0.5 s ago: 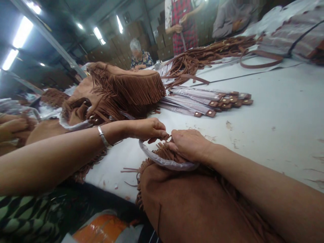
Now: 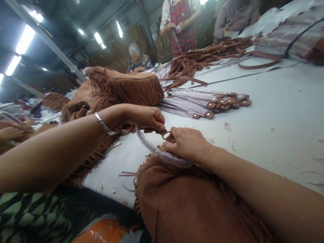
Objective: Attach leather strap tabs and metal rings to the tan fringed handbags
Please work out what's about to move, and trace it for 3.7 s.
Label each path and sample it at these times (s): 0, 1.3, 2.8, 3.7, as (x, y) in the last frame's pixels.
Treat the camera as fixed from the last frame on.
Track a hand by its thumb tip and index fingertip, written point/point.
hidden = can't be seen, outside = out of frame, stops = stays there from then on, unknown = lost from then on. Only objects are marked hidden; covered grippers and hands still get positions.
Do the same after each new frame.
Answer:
tan fringed handbag: (195, 205) (186, 205) (208, 212) (199, 206)
leather strap wrapped in white plastic: (158, 153) (153, 163) (179, 128) (212, 110)
left hand: (167, 133)/(157, 136) (163, 130)/(159, 136) (179, 91)/(179, 98) (176, 119)/(168, 122)
right hand: (167, 143)/(171, 139) (166, 132)/(170, 142) (183, 123)/(181, 125) (288, 100)/(300, 98)

